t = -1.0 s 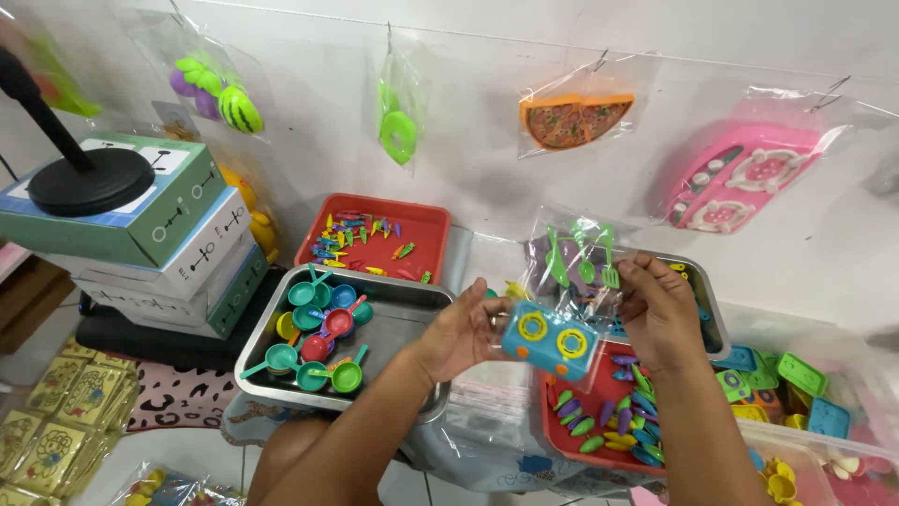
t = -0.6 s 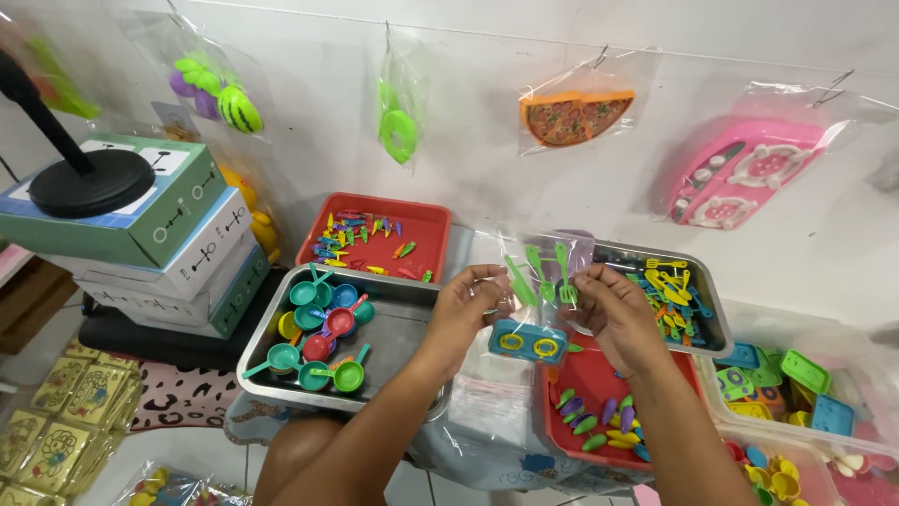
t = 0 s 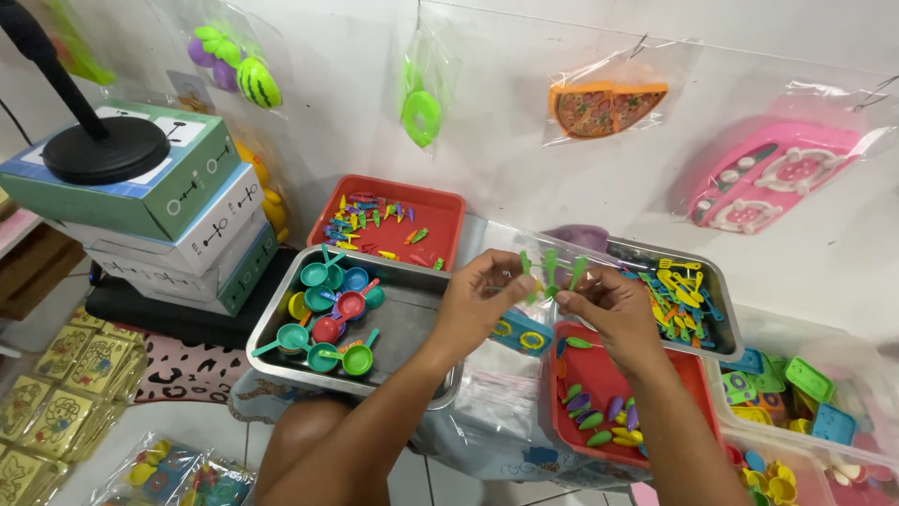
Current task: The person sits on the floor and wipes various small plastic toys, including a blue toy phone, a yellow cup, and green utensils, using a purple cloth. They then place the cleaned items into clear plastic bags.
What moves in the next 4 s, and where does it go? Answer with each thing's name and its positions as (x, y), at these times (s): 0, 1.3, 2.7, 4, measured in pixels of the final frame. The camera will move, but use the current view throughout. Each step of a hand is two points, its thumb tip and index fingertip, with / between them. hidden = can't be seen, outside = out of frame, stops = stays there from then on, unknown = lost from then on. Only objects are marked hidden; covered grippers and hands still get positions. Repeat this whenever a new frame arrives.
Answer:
clear plastic bag with blue toy stove and green utensils: (538, 295) (564, 291) (563, 305) (563, 302)
left hand: (534, 290)/(527, 264) (550, 344)/(549, 302) (555, 338)/(549, 321) (551, 344)/(549, 331)
right hand: (561, 300)/(570, 290) (574, 285)/(576, 278) (562, 302)/(570, 287) (595, 288)/(601, 271)

